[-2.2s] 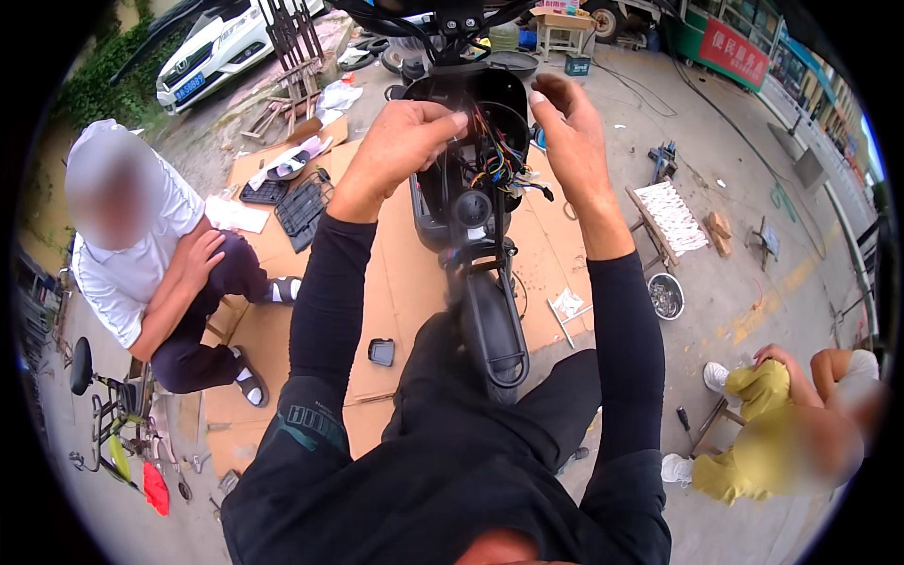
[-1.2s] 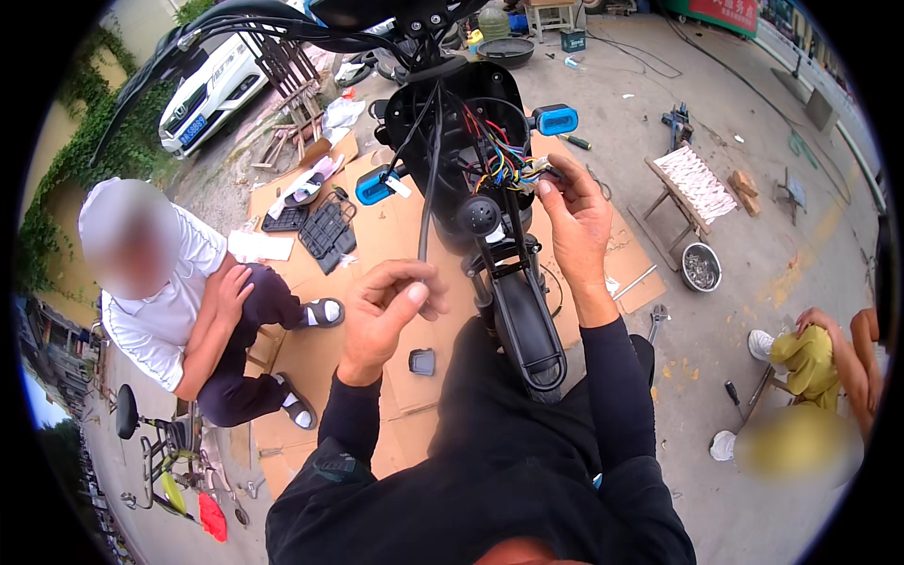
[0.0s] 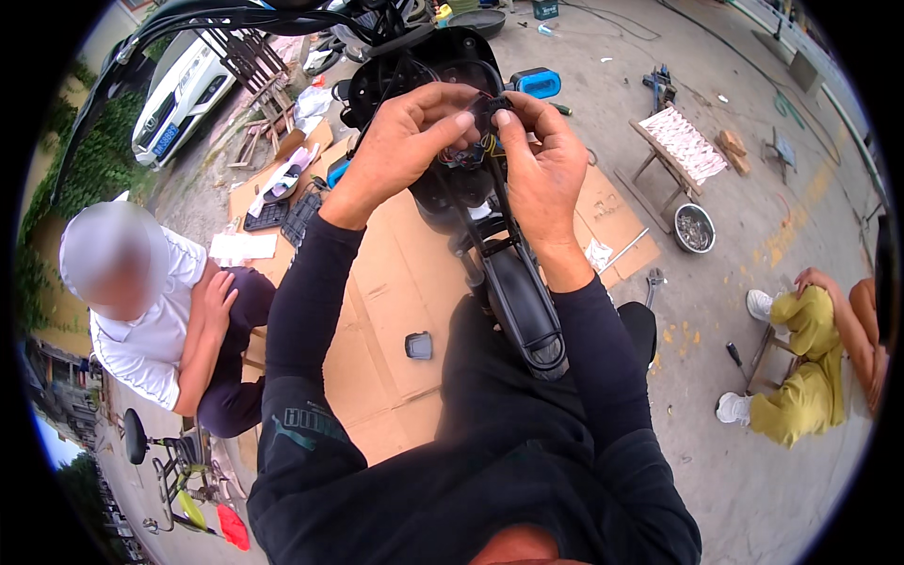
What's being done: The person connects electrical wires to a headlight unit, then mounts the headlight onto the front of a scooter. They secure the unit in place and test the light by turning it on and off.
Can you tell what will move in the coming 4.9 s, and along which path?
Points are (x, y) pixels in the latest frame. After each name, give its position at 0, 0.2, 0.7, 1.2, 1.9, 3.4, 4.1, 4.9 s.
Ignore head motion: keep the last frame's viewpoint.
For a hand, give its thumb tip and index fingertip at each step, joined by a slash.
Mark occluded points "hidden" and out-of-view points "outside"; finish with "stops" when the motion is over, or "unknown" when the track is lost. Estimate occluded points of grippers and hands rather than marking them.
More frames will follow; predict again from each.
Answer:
multicolored wiring harness with connectors: (487, 134) (493, 136) (492, 139) (482, 129) (469, 132) (455, 144) (457, 138) (461, 132)
black cable with plug: (477, 110) (482, 107) (477, 107) (478, 112) (454, 159) (406, 211) (420, 162) (448, 126)
left hand: (473, 118)/(481, 97) (474, 105)/(479, 102) (468, 101)/(479, 109) (466, 107)/(480, 108) (436, 166)/(454, 151) (401, 230)/(385, 218) (406, 175)/(414, 163) (454, 110)/(444, 133)
right hand: (504, 114)/(506, 98) (509, 108)/(507, 89) (510, 110)/(511, 91) (505, 129)/(512, 116) (497, 144)/(487, 130) (480, 165)/(482, 134) (476, 165)/(480, 135) (475, 144)/(479, 117)

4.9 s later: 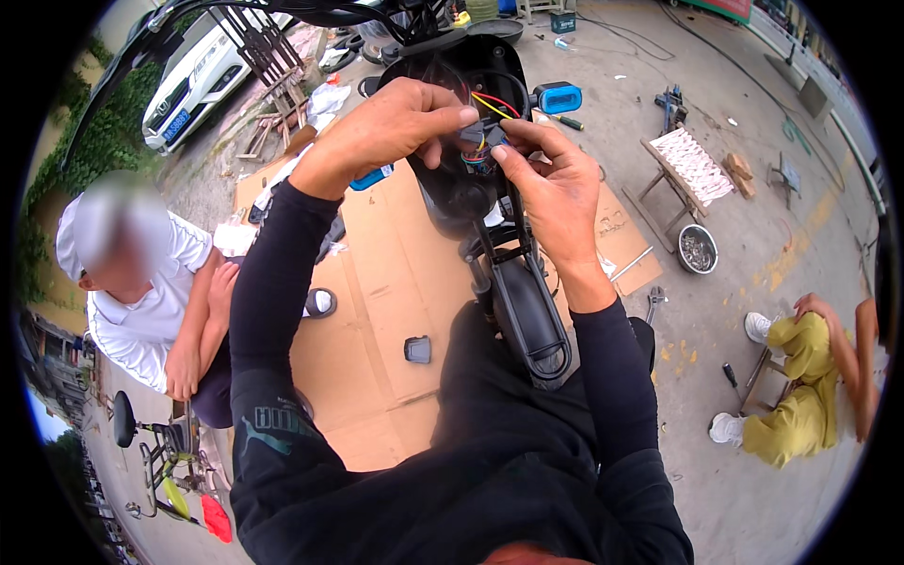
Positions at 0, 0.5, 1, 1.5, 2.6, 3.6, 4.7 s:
multicolored wiring harness with connectors: (484, 138) (487, 136) (486, 137) (489, 138) (486, 139) (497, 136) (459, 125)
black cable with plug: (473, 131) (478, 136) (479, 139) (479, 136) (478, 139) (456, 160) hidden
left hand: (479, 117)/(466, 138) (480, 120)/(468, 140) (475, 120)/(469, 138) (473, 119)/(465, 138) (482, 125)/(472, 140) (416, 202)/(371, 155) (432, 114)/(431, 99)
right hand: (497, 152)/(502, 126) (499, 154)/(500, 127) (503, 155)/(502, 131) (504, 155)/(504, 130) (495, 157)/(501, 140) (586, 160)/(592, 136) (485, 113)/(490, 94)

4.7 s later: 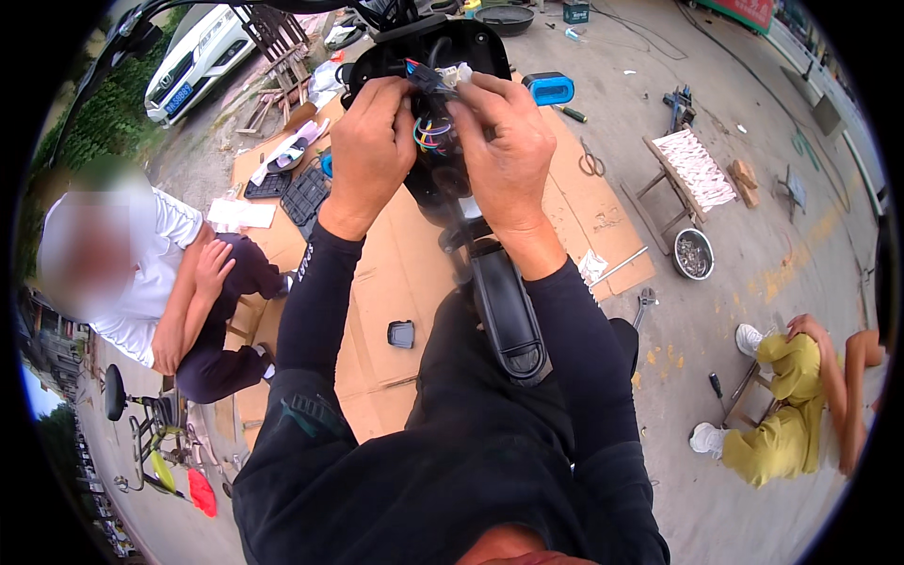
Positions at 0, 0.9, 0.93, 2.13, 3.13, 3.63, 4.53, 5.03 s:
multicolored wiring harness with connectors: (435, 113) (463, 93) (464, 97) (468, 94) (464, 87) (464, 87) (463, 76) (467, 70)
round black horn: (449, 175) (449, 175) (449, 175) (449, 175) (497, 114) (495, 122) (449, 129) (455, 130)
left hand: (411, 100)/(410, 85) (456, 89)/(449, 52) (455, 88)/(447, 54) (431, 103)/(454, 77) (413, 157)/(457, 76) (424, 139)/(458, 84) (431, 103)/(458, 79) (433, 113)/(454, 97)
right hand: (466, 101)/(472, 82) (476, 70)/(482, 58) (479, 67)/(485, 56) (503, 106)/(529, 73) (522, 114)/(517, 94) (518, 124)/(521, 106) (454, 145)/(473, 108) (434, 138)/(466, 112)

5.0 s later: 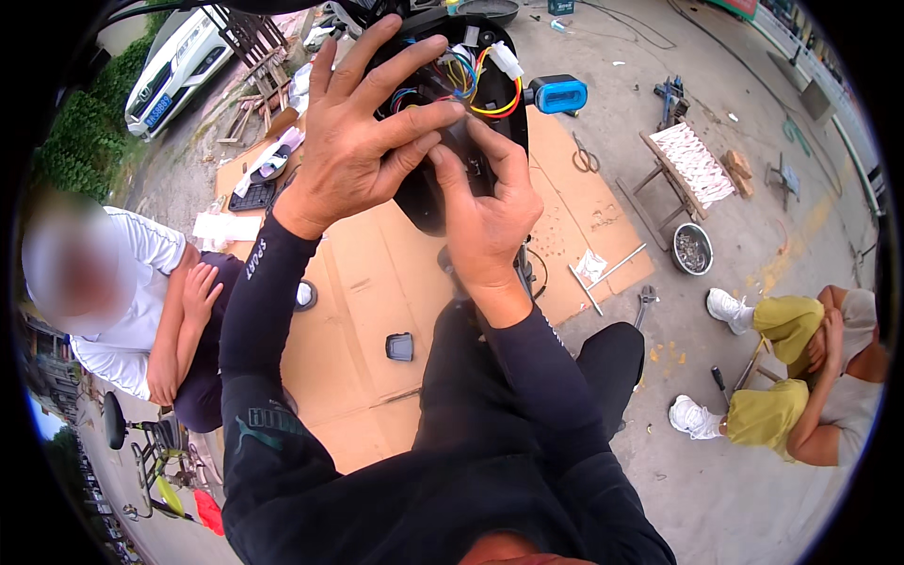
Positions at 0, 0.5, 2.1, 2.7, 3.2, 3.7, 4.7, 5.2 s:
black headlight unit with wire leads: hidden hidden (401, 553) (400, 552) (415, 553) (387, 529) (285, 412) (408, 314)
multicolored wiring harness with connectors: (473, 78) (478, 82) hidden hidden (532, 104) (497, 163) (532, 167) (532, 167)
round black horn: (459, 148) (476, 207) stops
left hand: (432, 128)/(456, 108) (456, 146)/(473, 120) (460, 532)/(455, 524) (414, 557)/(410, 564) (395, 526)/(389, 527) (266, 398)/(258, 385) (273, 493)/(280, 470) (351, 392)/(375, 378)
right hand: (433, 155)/(468, 124) (501, 151)/(544, 115) unknown

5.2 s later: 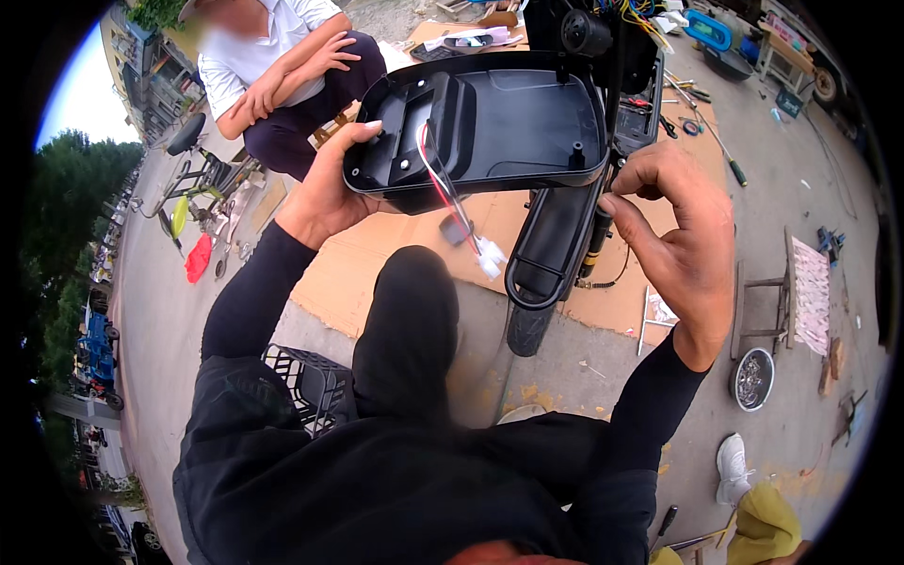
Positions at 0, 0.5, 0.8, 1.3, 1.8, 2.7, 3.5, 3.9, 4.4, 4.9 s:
black headlight unit with wire leads: (477, 127) (528, 160) (538, 222) (573, 211) (579, 219) stops
multicolored wiring harness with connectors: (638, 17) (638, 17) (638, 17) (638, 17) (638, 17) (626, 7) (635, 23) (631, 16) (641, 24) (648, 33)
left hand: (376, 122)/(404, 136) (417, 126)/(468, 153) (495, 163)/(506, 171) (510, 151)/(515, 173) (523, 169)/(516, 169) outside (616, 23)/(632, 1) (605, 11)/(595, 8) (623, 17)/outside (653, 27)/(647, 20)
right hand: (608, 209)/(619, 189) (520, 248)/(478, 214) (580, 220)/(565, 191) (651, 97)/(631, 87) (662, 111)/(648, 101) (647, 104)/(643, 99) (645, 102)/(644, 97) (649, 105)/(649, 100) (643, 109)/(648, 95) (645, 113)/(648, 94)

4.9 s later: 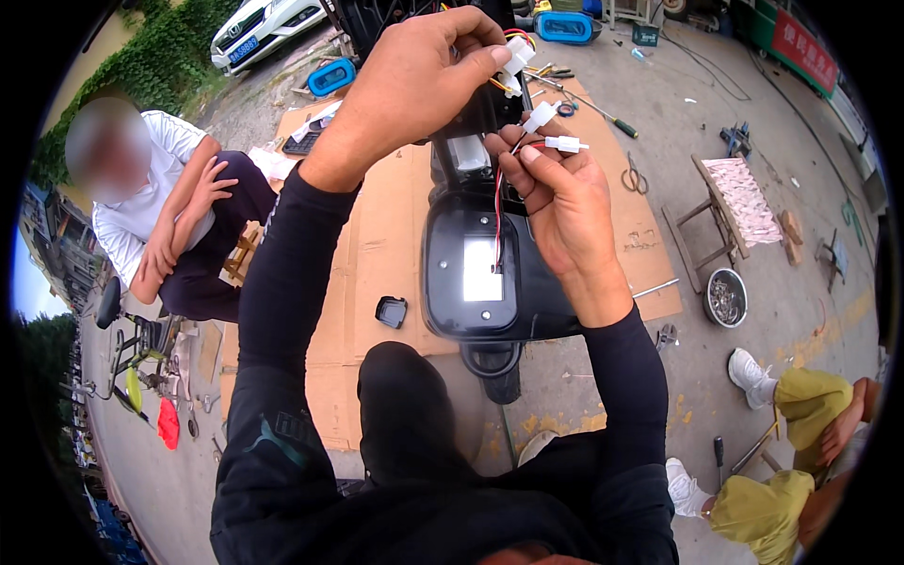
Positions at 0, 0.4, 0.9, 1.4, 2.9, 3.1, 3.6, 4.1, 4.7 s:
multicolored wiring harness with connectors: (506, 59) (491, 59) (467, 60) (464, 67) (461, 64) (459, 60) (467, 59) stops
left hand: (510, 54)/(501, 46) (471, 93)/(475, 78) (451, 117)/(469, 101) (450, 135)/(474, 118) (449, 138)/(450, 121) (455, 132)/(460, 110) (458, 131)/(462, 116) (454, 121)/(444, 93) (454, 125)/(455, 100)
right hand: (529, 145)/(524, 121) (529, 145)/(518, 121) (518, 142)/(518, 120) (475, 154)/(490, 115) (495, 130)/(492, 118) (496, 126)/(488, 116) (496, 127)/(481, 114) (507, 126)/(493, 112) (516, 131)/(498, 112)

